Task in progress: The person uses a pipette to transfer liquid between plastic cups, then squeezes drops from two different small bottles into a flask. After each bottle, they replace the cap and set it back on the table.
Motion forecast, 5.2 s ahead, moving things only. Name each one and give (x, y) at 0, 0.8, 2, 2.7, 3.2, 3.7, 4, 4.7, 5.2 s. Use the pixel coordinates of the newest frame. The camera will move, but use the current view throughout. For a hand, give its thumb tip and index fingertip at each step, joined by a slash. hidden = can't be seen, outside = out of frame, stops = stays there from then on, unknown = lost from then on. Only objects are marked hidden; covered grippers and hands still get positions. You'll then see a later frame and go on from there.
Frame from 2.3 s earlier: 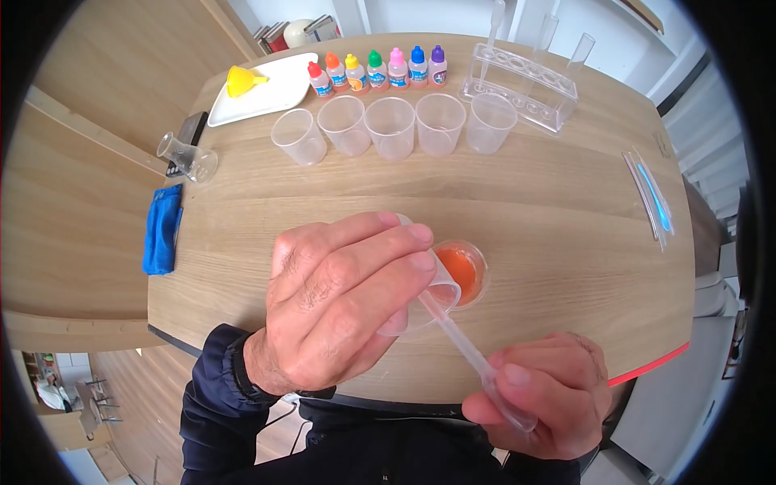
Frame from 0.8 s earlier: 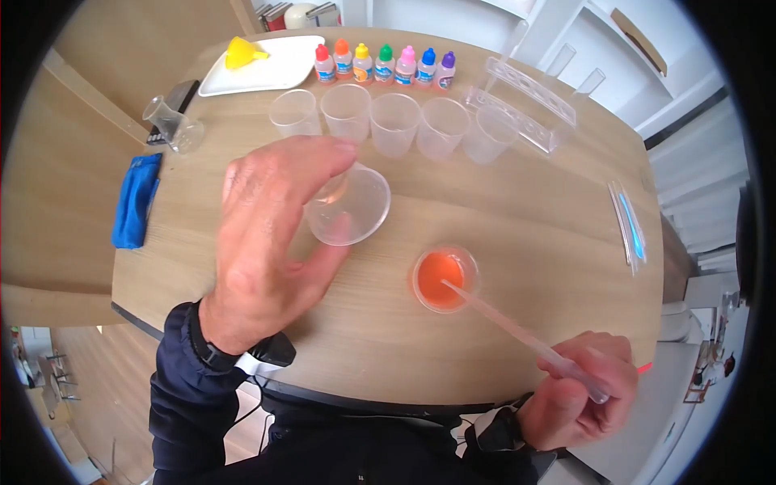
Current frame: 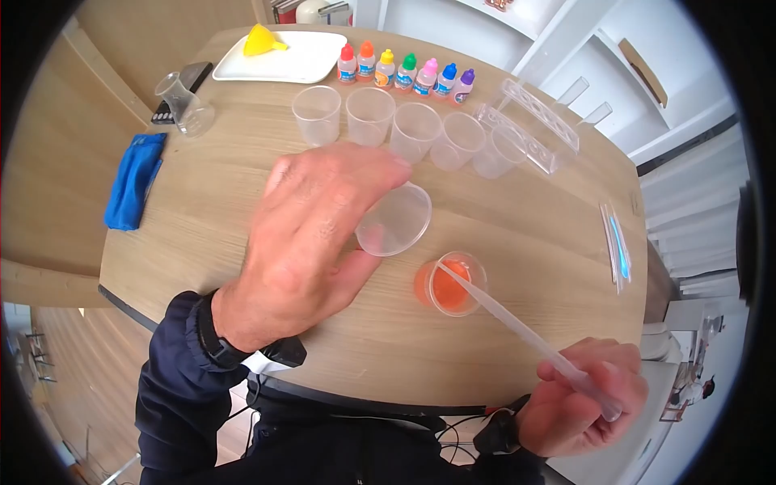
clear plastic pipette: (530, 338) (464, 277) (464, 273) (561, 298) (530, 304) (474, 285) (462, 282) (463, 282) (470, 285)
clear plastic cup: (388, 216) (403, 238) (402, 236) (394, 221) (393, 221) (405, 240) stops
left hand: (355, 226)/(398, 171) (375, 241)/(410, 185) (378, 244)/(412, 185) (366, 233)/(400, 171) (363, 231)/(403, 170) (379, 246)/(415, 187) (383, 250)/(422, 195) stops
right hand: (565, 435)/(600, 362) (442, 313)/(494, 287) (445, 309)/(499, 268) (588, 352)/(636, 311) (532, 330)/(577, 311) (461, 327)/(519, 292) (446, 315)/(492, 292) (444, 318)/(494, 285) (450, 322)/(506, 285)

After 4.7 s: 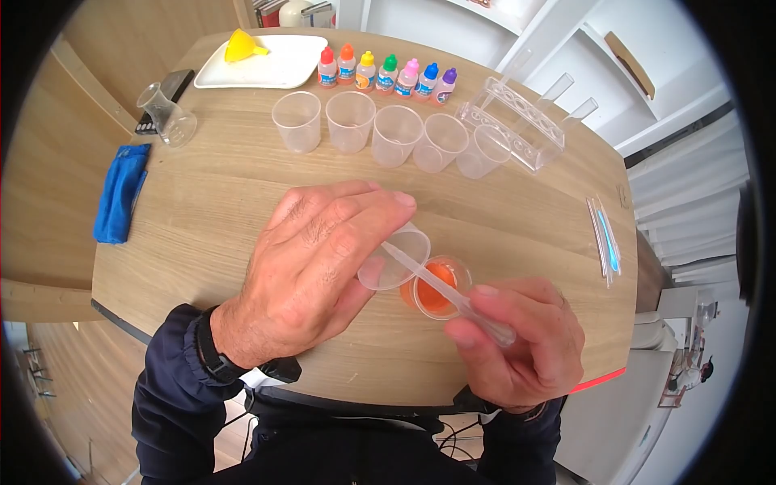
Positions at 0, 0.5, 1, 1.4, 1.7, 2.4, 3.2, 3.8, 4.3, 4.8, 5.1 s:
clear plastic pipette: (445, 290) (452, 292) (538, 309) (536, 311) (459, 295) (456, 296) (520, 304) (530, 299) (530, 302) (558, 318) (486, 308)
clear plastic cup: (390, 253) (390, 253) (376, 232) (380, 239) (395, 260) (395, 262) (218, 114) (254, 125) stops
clear plastic cup: (297, 121) (297, 121) (297, 121) (297, 121) (297, 121) (297, 121) (297, 121) (297, 121) (298, 117) (343, 187) (392, 245)
left hand: (367, 261)/(403, 204) (367, 261)/(404, 203) (347, 242)/(381, 181) (353, 248)/(384, 188) (367, 264)/(407, 211) (371, 264)/(408, 215) (235, 131)/(212, 73) (272, 149)/(250, 85) (303, 133)/(297, 67) (327, 214)/(345, 102) (363, 260)/(418, 176)
right hand: (427, 324)/(475, 293) (434, 328)/(487, 292) (548, 334)/(587, 310) (579, 369)/(610, 310) (444, 327)/(492, 295) (434, 328)/(487, 298) (536, 325)/(570, 310) (541, 312)/(572, 291) (539, 312)/(569, 295) (562, 357)/(612, 321) (475, 367)/(539, 330)

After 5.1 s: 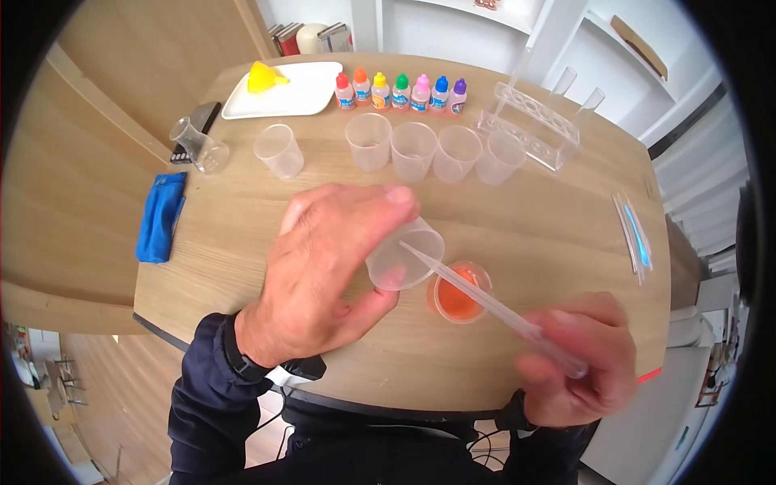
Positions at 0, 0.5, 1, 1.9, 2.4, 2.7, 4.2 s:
clear plastic pipette: (491, 304) (472, 303) (469, 308) (558, 310) (472, 300) (471, 302) (544, 297)
clear plastic cup: (403, 251) (418, 264) (419, 264) (397, 237) (422, 267) (422, 266) (321, 143)
left hand: (383, 267)/(412, 186) (396, 276)/(432, 215) (394, 276)/(434, 215) (376, 252)/(395, 179) (398, 279)/(436, 218) (400, 279)/(435, 221) (323, 158)/(308, 105)
right hand: (485, 363)/(542, 323) (462, 335)/(492, 315) (452, 345)/(488, 316) (568, 351)/(612, 319) (457, 328)/(496, 301) (458, 332)/(494, 306) (556, 311)/(587, 294)

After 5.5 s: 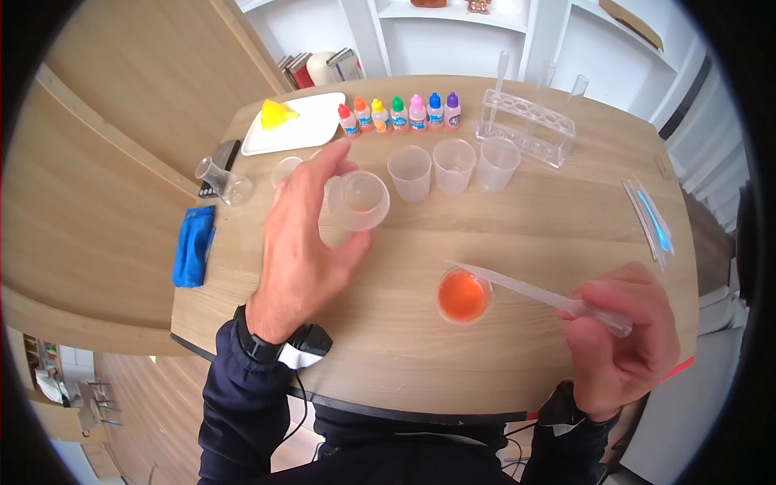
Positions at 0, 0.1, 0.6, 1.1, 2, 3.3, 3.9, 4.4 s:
clear plastic pipette: (542, 296) (530, 296) (469, 296) (465, 300) (539, 309) (464, 303) (463, 302) (517, 309)
clear plastic cup: (358, 200) (375, 222) (416, 266) (417, 268) (395, 241) (419, 271) (418, 271) (372, 211)
left hand: (356, 225)/(350, 144) (370, 245)/(370, 160) (399, 276)/(419, 216) (399, 280)/(419, 218) (379, 259)/(393, 190) (401, 280)/(426, 228) (404, 281)/(425, 225) (374, 236)/(362, 164)
right hand: (545, 326)/(588, 289) (530, 343)/(584, 300) (466, 332)/(491, 302) (459, 335)/(484, 304) (535, 370)/(588, 307) (460, 333)/(478, 304) (457, 337)/(481, 301) (530, 325)/(555, 304)

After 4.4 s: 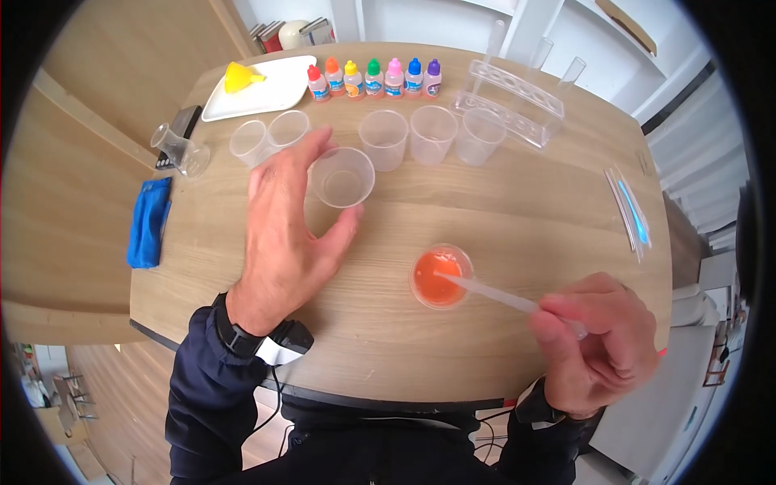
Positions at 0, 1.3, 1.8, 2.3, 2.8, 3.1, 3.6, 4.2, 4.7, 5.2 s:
clear plastic pipette: (509, 299) (538, 293) (553, 315) (473, 294) (463, 300) (461, 300) (466, 305) (508, 307) (485, 300) (456, 293)
clear plastic cup: (341, 179) hidden (333, 138) stops
clear plastic cup: (384, 139) (391, 139) (393, 210) (415, 253) (414, 252) (412, 251) (411, 248) (371, 207) (386, 226) (412, 251)
left hand: (341, 209)/(332, 125) (390, 159)/(393, 89) (376, 232)/(402, 137) (401, 265)/(431, 196) (406, 267)/(434, 195) (405, 265)/(432, 192) (389, 259)/(422, 191) (353, 228)/(379, 140) (364, 241)/(392, 163) (389, 258)/(428, 198)
right hand: (521, 317)/(554, 297) (545, 313)/(578, 287) (549, 352)/(617, 319) (460, 327)/(501, 301) (448, 337)/(486, 309) (445, 339)/(486, 308) (448, 342)/(498, 308) (519, 324)/(555, 310) (480, 347)/(543, 308) (443, 328)/(472, 309)

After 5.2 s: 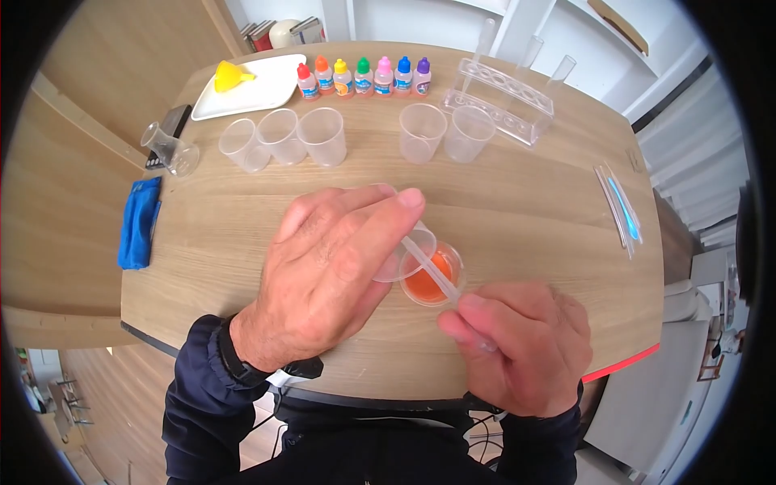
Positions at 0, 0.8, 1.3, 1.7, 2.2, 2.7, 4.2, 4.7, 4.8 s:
clear plastic pipette: (446, 287) (449, 293) (509, 304) (468, 282) (453, 285) (473, 288) (550, 298) stops
clear plastic cup: (401, 246) (397, 241) (378, 220) (390, 234) (397, 245) (391, 238) hidden hidden hidden
clear plastic cup: (421, 132) (421, 132) (421, 132) (421, 132) (421, 132) (421, 132) (421, 132) (422, 136) (406, 151)
left hand: (379, 255)/(417, 192) (380, 252)/(408, 183) (358, 235)/(381, 154) (366, 245)/(394, 170) (378, 255)/(411, 186) (373, 254)/(396, 178) (421, 153)/(431, 82) (420, 163)/(440, 78) (405, 185)/(423, 82)
right hand: (434, 324)/(463, 303) (434, 330)/(481, 300) (525, 330)/(558, 317) (468, 320)/(517, 286) (439, 313)/(473, 293) (472, 326)/(523, 298) (553, 301)/(586, 292) (551, 303)/(585, 292) (553, 311)/(591, 295)

